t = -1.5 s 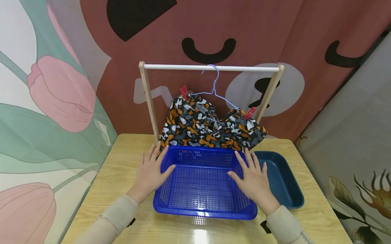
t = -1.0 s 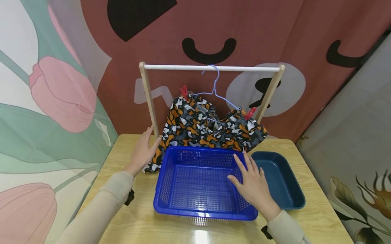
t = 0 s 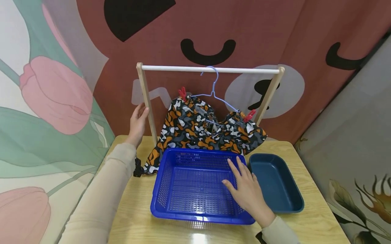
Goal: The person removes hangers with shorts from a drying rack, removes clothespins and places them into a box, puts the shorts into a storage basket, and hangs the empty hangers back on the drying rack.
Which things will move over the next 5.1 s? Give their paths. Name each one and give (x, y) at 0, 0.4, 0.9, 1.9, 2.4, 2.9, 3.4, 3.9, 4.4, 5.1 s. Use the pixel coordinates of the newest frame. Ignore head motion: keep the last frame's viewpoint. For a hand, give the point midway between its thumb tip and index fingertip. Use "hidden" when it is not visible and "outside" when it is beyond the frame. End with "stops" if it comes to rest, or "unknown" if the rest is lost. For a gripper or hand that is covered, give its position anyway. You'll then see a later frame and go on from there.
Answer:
camouflage shorts: (203, 132) (203, 132) (203, 132) (203, 132) (203, 132) (202, 131) (202, 130) (201, 130) (202, 126) (202, 122)
left hand: (147, 105) (152, 108) (152, 109) (152, 109) (152, 110) (154, 112) (156, 109) (155, 110) (164, 107) (164, 104)

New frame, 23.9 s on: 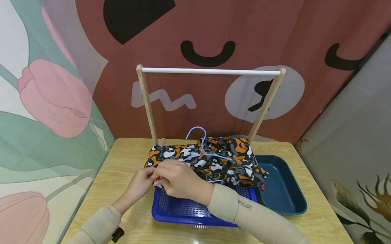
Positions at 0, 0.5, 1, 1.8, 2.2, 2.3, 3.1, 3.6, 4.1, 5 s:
red clothespin: (158, 180) (162, 191) (177, 193) (217, 194) (235, 197) (240, 198) (274, 192) (284, 190) (277, 191) hidden
right hand: (158, 178) (159, 191) (170, 193) (213, 196) (233, 200) (238, 202) (272, 196) (281, 192) (278, 195) (274, 195)

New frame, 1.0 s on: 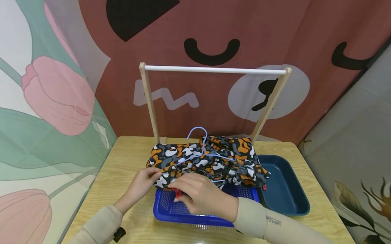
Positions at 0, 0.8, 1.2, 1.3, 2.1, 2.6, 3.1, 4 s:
red clothespin: (178, 193) (219, 194) (237, 198) (242, 199) (277, 193) (286, 191) (279, 192) hidden
right hand: (172, 193) (215, 196) (234, 201) (239, 202) (275, 197) (284, 193) (280, 196) (276, 195)

